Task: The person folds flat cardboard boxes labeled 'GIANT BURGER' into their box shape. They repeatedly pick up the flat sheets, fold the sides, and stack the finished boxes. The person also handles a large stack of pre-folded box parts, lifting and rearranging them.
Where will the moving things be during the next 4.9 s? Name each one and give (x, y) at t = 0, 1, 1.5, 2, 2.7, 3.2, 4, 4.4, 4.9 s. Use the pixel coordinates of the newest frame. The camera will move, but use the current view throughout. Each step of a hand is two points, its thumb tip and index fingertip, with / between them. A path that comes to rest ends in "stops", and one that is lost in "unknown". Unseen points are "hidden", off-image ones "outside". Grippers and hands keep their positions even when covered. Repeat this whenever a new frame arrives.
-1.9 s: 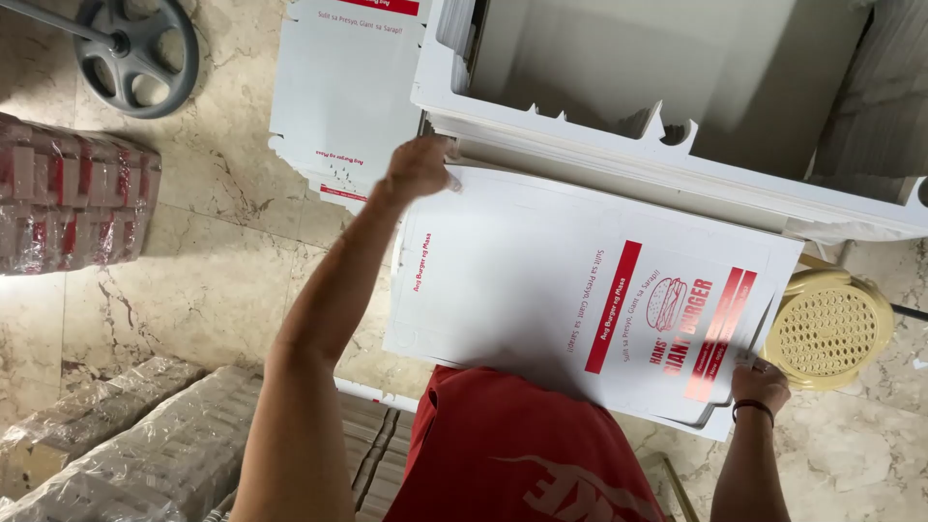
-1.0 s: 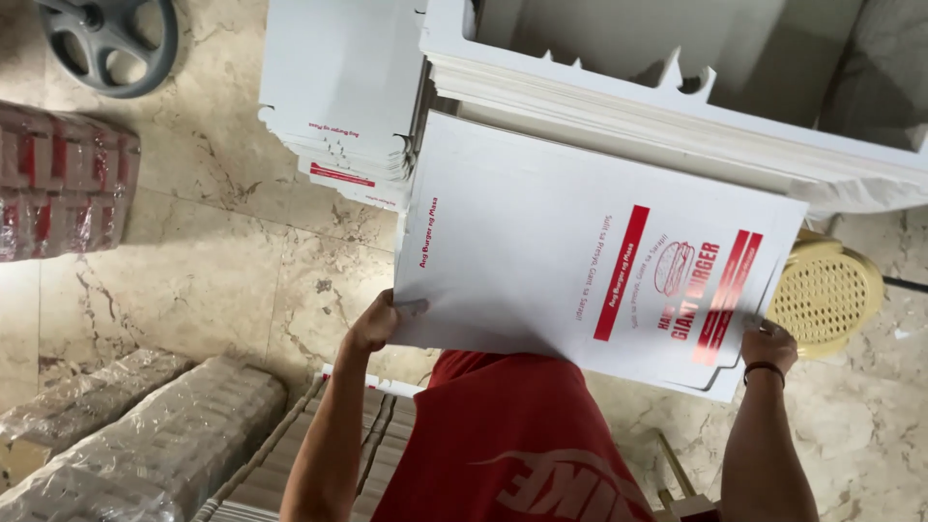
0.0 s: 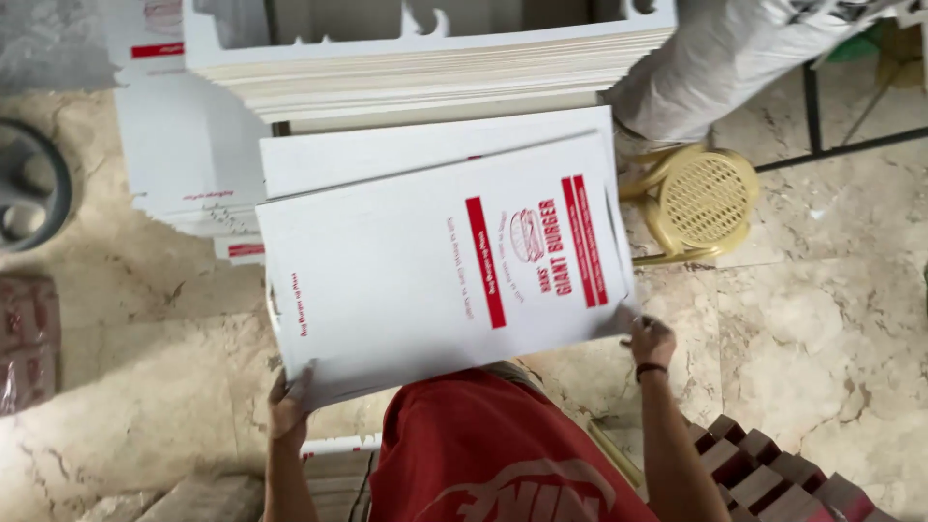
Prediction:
bunch of white GIANT BURGER cardboard sheets: (450, 264) (445, 271) (432, 257) (445, 262) (450, 243) (450, 234) (427, 241) (435, 237) (439, 226)
left hand: (309, 371)/(305, 358) (114, 285)/(68, 293) (95, 222)/(185, 236) (263, 353)/(248, 329) (492, 291)/(461, 249) (580, 294)/(557, 227) (548, 175)/(546, 147) (555, 154)/(557, 141) (550, 189)/(570, 133)
right hand: (635, 320)/(630, 320) (806, 214)/(782, 223) (774, 193)/(736, 217) (634, 319)/(655, 302) (611, 305)/(608, 302) (603, 320)/(605, 351) (638, 262)/(624, 295) (620, 173)/(624, 175) (591, 169)/(627, 174)

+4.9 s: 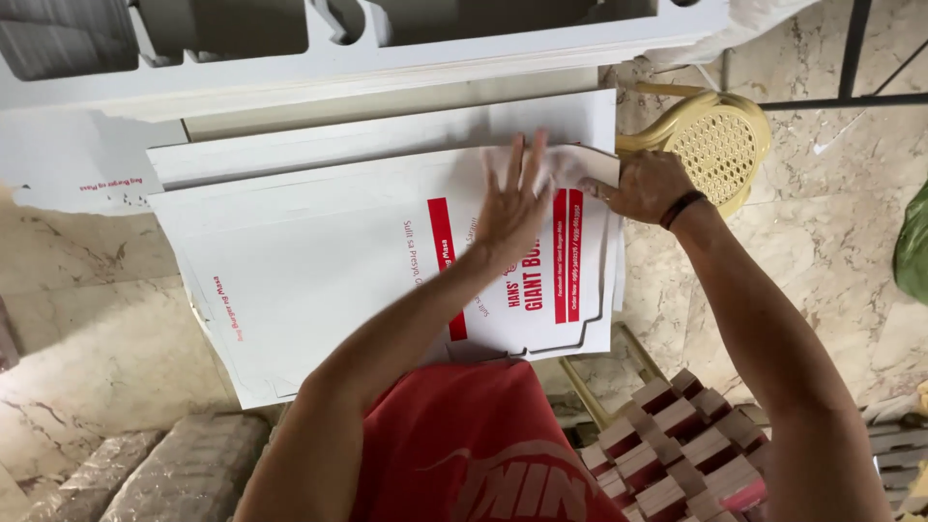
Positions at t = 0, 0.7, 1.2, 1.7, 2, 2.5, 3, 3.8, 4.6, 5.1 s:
bunch of white GIANT BURGER cardboard sheets: (399, 261) (395, 263) (400, 265) (409, 260) (406, 263) (408, 249) (418, 254) (404, 264) (411, 290) (414, 281)
left hand: (529, 215)/(558, 149) (523, 249)/(554, 202) (496, 249)/(537, 237) (379, 182)/(397, 146) (383, 185)/(395, 145) (446, 360)/(469, 338) (393, 328)/(455, 317) (420, 342)/(468, 307) (307, 354)/(338, 309) (253, 387)/(296, 341)
right hand: (580, 193)/(623, 187) (574, 177)/(599, 196) (582, 205)/(611, 229) (655, 332)/(654, 324) (459, 365)/(453, 369) (446, 346)/(442, 343) (439, 343)/(446, 340) (433, 349)/(415, 370) (444, 364)/(426, 368) (281, 386)/(293, 375)

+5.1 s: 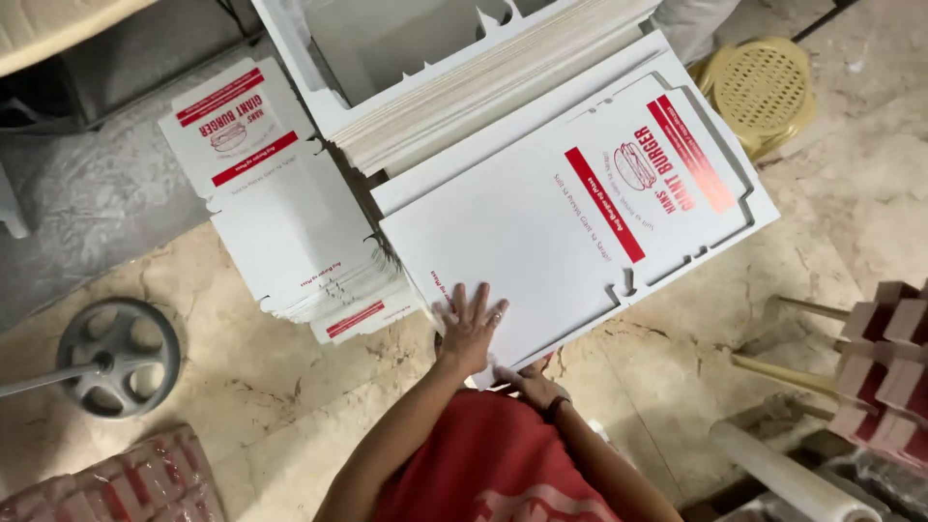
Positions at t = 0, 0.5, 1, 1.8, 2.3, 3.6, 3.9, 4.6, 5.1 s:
bunch of white GIANT BURGER cardboard sheets: (577, 220) (565, 216) (568, 209) (575, 223) (564, 232) (556, 236) (560, 240) (686, 332) (674, 376)
left hand: (480, 360)/(503, 303) (470, 356)/(499, 302) (470, 353)/(501, 297) (470, 335)/(507, 300) (466, 324)/(509, 297) (467, 278)/(482, 241) (454, 209)/(447, 177) (541, 290)/(512, 231) (497, 251)/(515, 234)
right hand: (497, 372)/(498, 373) (493, 369)/(499, 388) (492, 357)/(490, 393) (493, 358)/(485, 387) (470, 359)/(470, 382) (487, 389)/(479, 403) (542, 345)/(533, 343) outside/(780, 468) outside

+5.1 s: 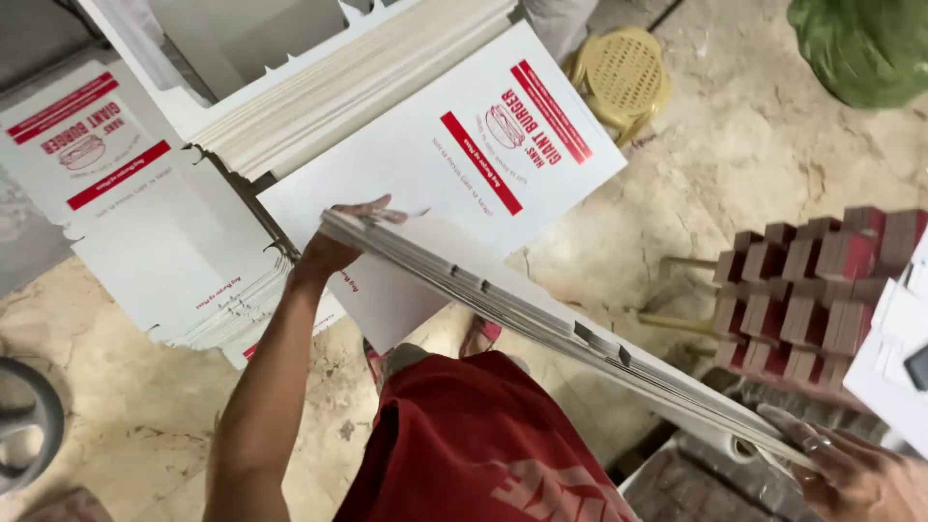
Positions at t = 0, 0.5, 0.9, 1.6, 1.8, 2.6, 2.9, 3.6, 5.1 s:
bunch of white GIANT BURGER cardboard sheets: (558, 326) (537, 258) (467, 225) (440, 229) (434, 223) (438, 212) (442, 220) (437, 206) (453, 219)
left hand: (383, 232)/(400, 213) (348, 299)/(328, 294) (335, 243)/(315, 247) (525, 210)/(507, 173) (598, 189)/(588, 150) (598, 181)/(593, 141) (596, 191)/(590, 150) (594, 184)/(590, 139) (591, 188)/(579, 154)
right hand: (796, 461)/(768, 411) (738, 174)/(700, 170) (518, 92)/(519, 82) (627, 183)/(633, 193) (617, 166)/(623, 177) (614, 191)/(632, 192) (622, 176)/(632, 194) (627, 170)/(628, 194) (623, 181)/(614, 199)

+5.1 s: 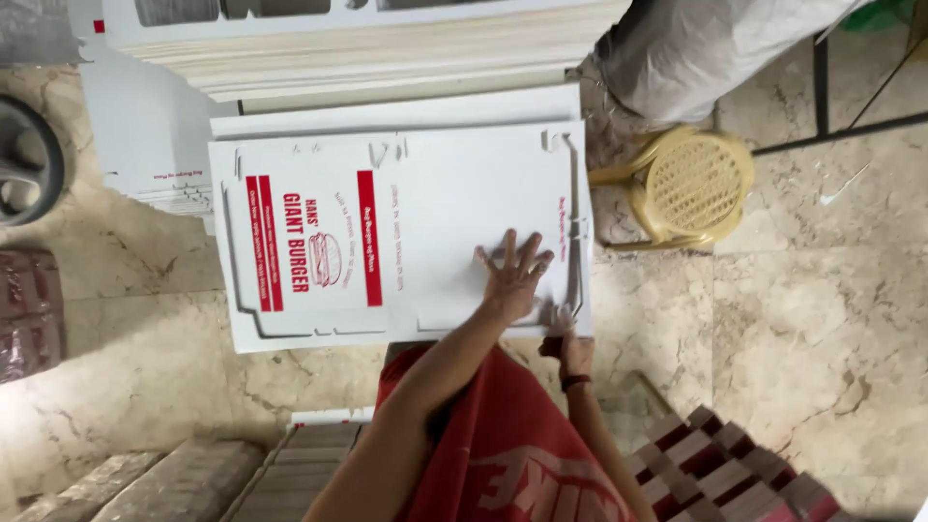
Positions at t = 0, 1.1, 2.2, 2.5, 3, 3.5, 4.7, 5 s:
bunch of white GIANT BURGER cardboard sheets: (406, 235) (432, 227) (452, 223) (408, 236) (409, 241) (437, 232) stops
white cardboard trim frames: hidden hidden hidden hidden (403, 239) (413, 233) (303, 35) outside
left hand: (533, 294)/(545, 254) (396, 300)/(435, 251) (234, 272)/(210, 273) (266, 298)/(259, 291) (256, 300)/(235, 291) (224, 290)/(215, 286) outside outside
right hand: (560, 311)/(550, 317) (419, 315)/(408, 326) (529, 359)/(522, 361) (593, 274)/(620, 273) (586, 260)/(593, 245) (600, 242)/(613, 241) outside/(800, 69) outside

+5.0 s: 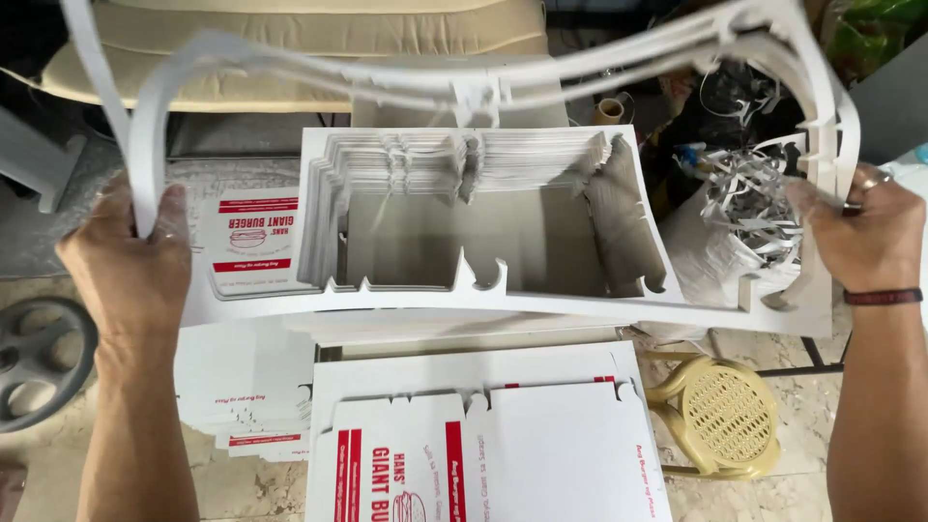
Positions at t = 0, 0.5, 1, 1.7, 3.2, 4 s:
white cardboard trim frames: (493, 181) (487, 207) (512, 229) (496, 228) (485, 214) (492, 217)
left hand: (173, 193)/(156, 185) (306, 250)/(284, 245) (312, 228)/(263, 202) (419, 110)/(430, 112) (418, 121)/(405, 106) (405, 136)/(405, 120)
right hand: (794, 193)/(808, 185) (656, 233)/(671, 238) (657, 233)/(677, 231) (661, 241)/(682, 227) stops

